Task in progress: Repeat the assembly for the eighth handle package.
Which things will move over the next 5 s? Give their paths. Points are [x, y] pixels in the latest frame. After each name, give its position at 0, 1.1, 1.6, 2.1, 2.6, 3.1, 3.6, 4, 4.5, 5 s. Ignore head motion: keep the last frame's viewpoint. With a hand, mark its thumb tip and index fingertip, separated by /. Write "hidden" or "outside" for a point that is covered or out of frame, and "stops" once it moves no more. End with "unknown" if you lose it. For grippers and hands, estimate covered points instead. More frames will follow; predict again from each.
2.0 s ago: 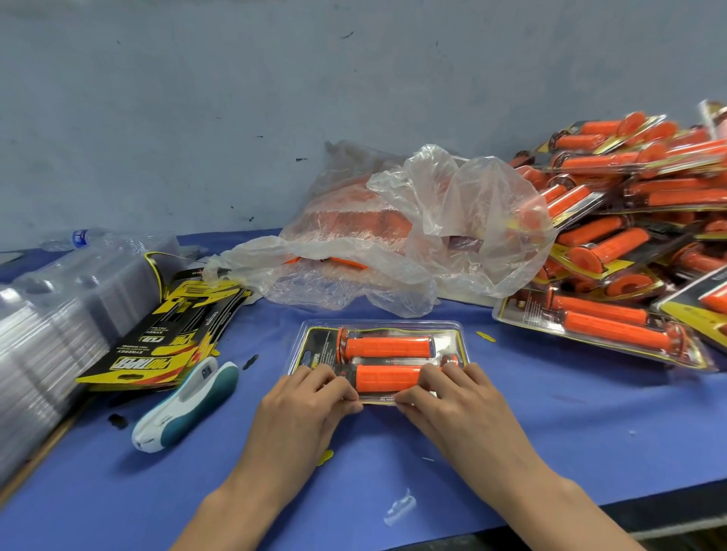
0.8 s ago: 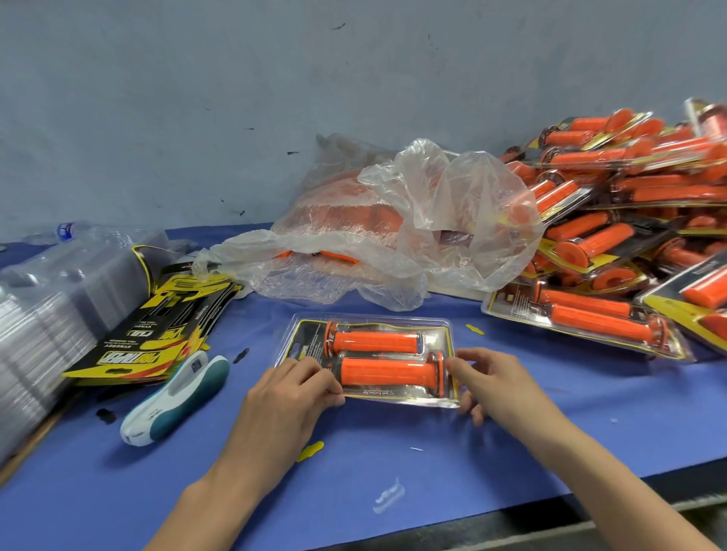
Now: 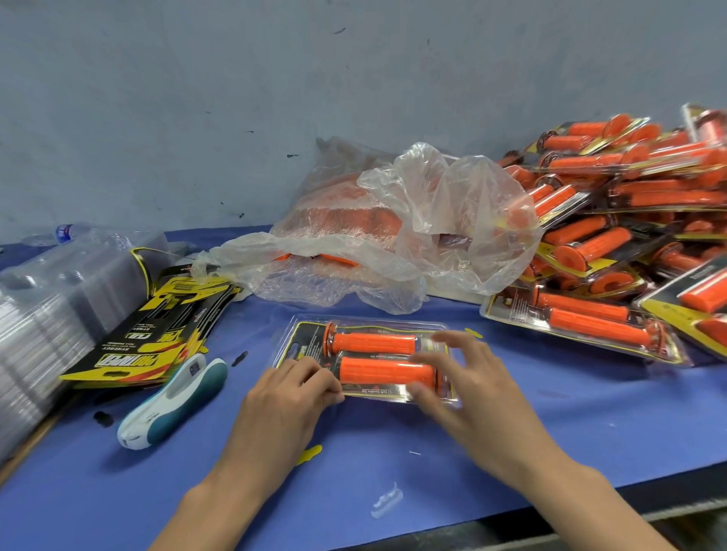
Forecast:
blister pack of orange grips: [367, 360] [366, 355] [362, 353] [364, 355] [364, 356] [370, 358] [414, 357] [407, 362] [412, 424] [380, 364]
teal and white stapler: [171, 401] [263, 402] [331, 445] [352, 421] [355, 426] [355, 437] [206, 413] [206, 391] stops
left hand: [334, 400]/[329, 398] [281, 368]/[292, 396] [357, 386]/[359, 446] [374, 373]/[385, 410] [383, 374]/[388, 412] [381, 379]/[388, 422] [243, 375]/[217, 409] [257, 352]/[238, 329] [328, 378]/[336, 399] [337, 372]/[346, 394]
right hand: [413, 387]/[411, 364] [392, 396]/[397, 392] [391, 396]/[401, 394] [392, 397]/[395, 395] [391, 407]/[406, 394] [383, 414]/[376, 378] [519, 385]/[476, 358] [473, 363]/[494, 328] [419, 338]/[405, 302] [367, 424]/[353, 391]

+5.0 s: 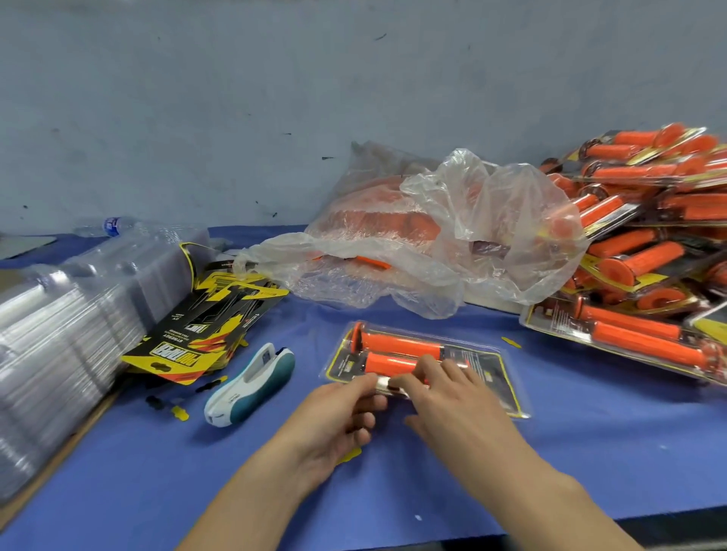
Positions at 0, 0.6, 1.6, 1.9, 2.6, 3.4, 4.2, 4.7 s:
blister pack of orange grips: [423, 368] [414, 365] [391, 358] [394, 358] [392, 351] [397, 353] [392, 368] [352, 382]
teal and white stapler: [250, 385] [250, 385] [250, 385] [271, 372] [370, 434] [419, 415] [295, 433] [264, 372]
left hand: [380, 374]/[389, 397] [363, 392]/[355, 399] [375, 387]/[364, 393] [299, 371]/[270, 354] [392, 386]/[398, 434] [437, 372]/[446, 415] [330, 406]/[302, 445] [281, 386]/[245, 374]
right hand: [407, 428]/[394, 393] [461, 422]/[437, 411] [464, 410]/[465, 410] [460, 419]/[463, 417] [454, 399]/[460, 403] [443, 421]/[436, 366] [490, 373]/[463, 324] [418, 409]/[409, 400]

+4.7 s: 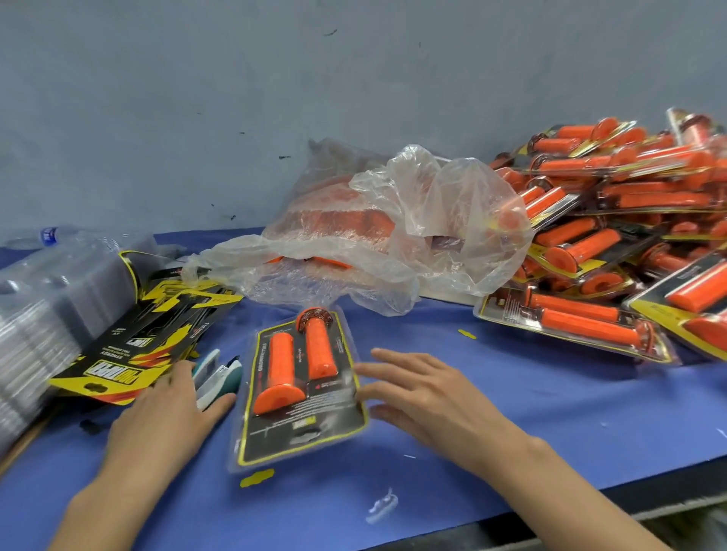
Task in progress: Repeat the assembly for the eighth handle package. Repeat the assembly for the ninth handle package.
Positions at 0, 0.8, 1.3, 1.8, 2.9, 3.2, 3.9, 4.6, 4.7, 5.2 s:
blister pack of orange grips: [300, 386] [441, 346] [604, 100] [611, 146] stops
teal and white stapler: [211, 383] [179, 400] stops
clear plastic clamshell: hidden hidden hidden hidden outside outside [392, 363] [407, 384] stops
left hand: [232, 395]/[192, 387] [420, 338]/[415, 333] [605, 37]/[595, 85] [305, 229]/[296, 226] outside outside [133, 376]/[139, 371] [154, 338]/[93, 339] [140, 326]/[87, 341] [125, 287]/[129, 321]
right hand: [369, 408]/[361, 399] [506, 217]/[478, 222] outside [376, 257]/[356, 203] outside outside [365, 303]/[379, 315] [161, 355]/[142, 312] [133, 365]/[133, 321] [124, 360]/[114, 331]

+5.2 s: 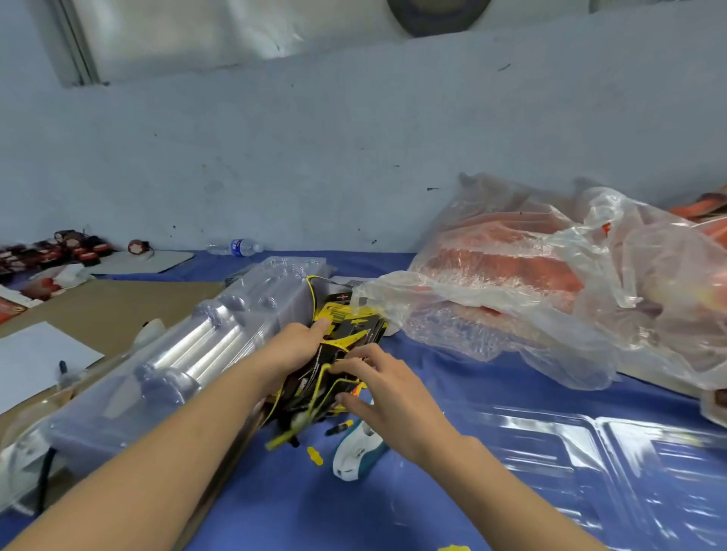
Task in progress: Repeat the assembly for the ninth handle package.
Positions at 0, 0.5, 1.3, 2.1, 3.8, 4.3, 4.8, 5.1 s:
black and yellow backing card: [318, 369] [256, 238] [434, 311] [461, 451] [477, 467] stops
clear plastic bag of grips: [596, 286] [596, 286] [596, 286] [596, 286] [596, 286] [635, 290] [644, 295] [640, 291]
stack of black and yellow cards: [329, 364] [328, 352] [318, 350] stops
left hand: [325, 318]/[319, 346] [249, 142]/[234, 179] [371, 235]/[374, 283] [442, 357]/[428, 361] [466, 335]/[468, 325] unknown
right hand: [338, 394]/[329, 365] [353, 371]/[369, 387] [571, 277]/[536, 287] [614, 472]/[609, 474] [581, 355]/[562, 349] [621, 336]/[600, 330] [632, 332]/[609, 326] [590, 350]/[597, 301]

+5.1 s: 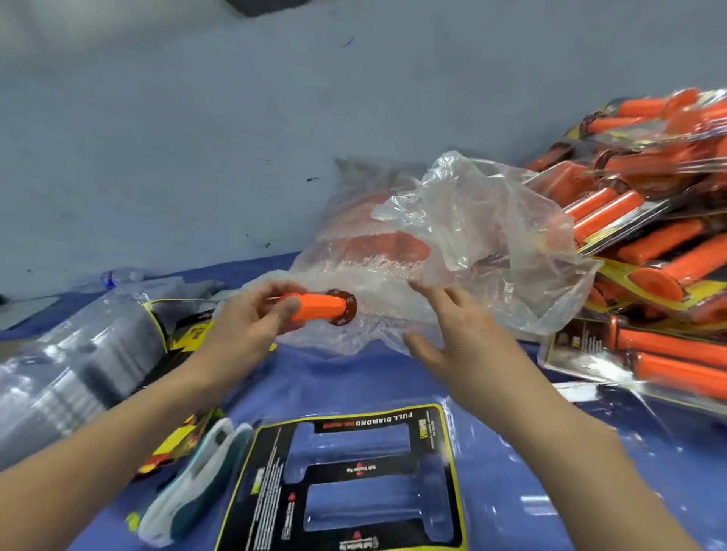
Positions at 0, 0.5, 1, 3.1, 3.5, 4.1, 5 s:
orange handle grip: [315, 308] [375, 310] [340, 394] hidden hidden hidden [362, 436]
orange handle grip: hidden hidden hidden hidden hidden [491, 262] [391, 401]
clear plastic bag of grips: [449, 252] [449, 252] [449, 252] [459, 233] [451, 234] [435, 236] [426, 254]
left hand: [301, 302]/[311, 296] [278, 335]/[300, 344] [281, 392]/[286, 434] unknown
right hand: [403, 328]/[407, 271] [360, 323]/[365, 306] [425, 361]/[431, 326] [577, 262]/[573, 260] [571, 271]/[574, 253] [587, 245]/[569, 232] [430, 440]/[403, 398]

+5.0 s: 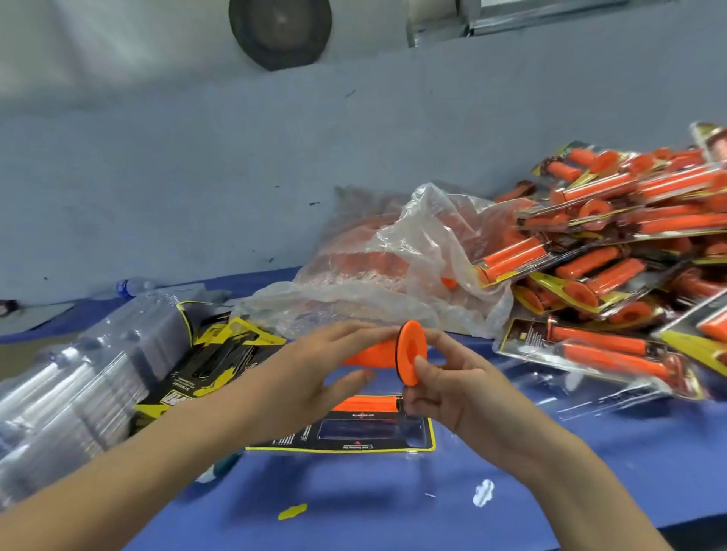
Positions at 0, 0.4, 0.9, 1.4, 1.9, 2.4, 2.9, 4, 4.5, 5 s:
clear plastic clamshell: [449, 407] [449, 407] [449, 407] [442, 430] [420, 425] [422, 427] [430, 426] [343, 435] [370, 427] [384, 427]
black and yellow backing card: [346, 426] [346, 426] [346, 426] [356, 436] [345, 436] [344, 437] [351, 433] [343, 436] [371, 427] [384, 425]
orange handle grip: [363, 403] [363, 403] [363, 403] [363, 403] [363, 403] [363, 403] [363, 403] [361, 405] [394, 400] [402, 399]
orange handle grip: [386, 353] [384, 406] [388, 431] [378, 441] [378, 441] [378, 441] [378, 441] [377, 442] [412, 430] [421, 432]
left hand: [375, 368]/[401, 323] [377, 413]/[390, 392] [394, 432]/[404, 411] [272, 432]/[283, 423] [276, 449]/[280, 427] [267, 448]/[278, 428] [278, 449]/[277, 430] [335, 476]/[337, 445] [363, 454]/[372, 456] [322, 466]/[309, 466]
right hand: [409, 366]/[394, 348] [438, 408]/[438, 468] [477, 419]/[482, 419] [465, 433]/[462, 494] [439, 468]/[431, 454] [419, 444]/[406, 406] [465, 447]/[457, 444] [456, 480]/[419, 460] [472, 471]/[448, 455] [460, 451]/[483, 458]

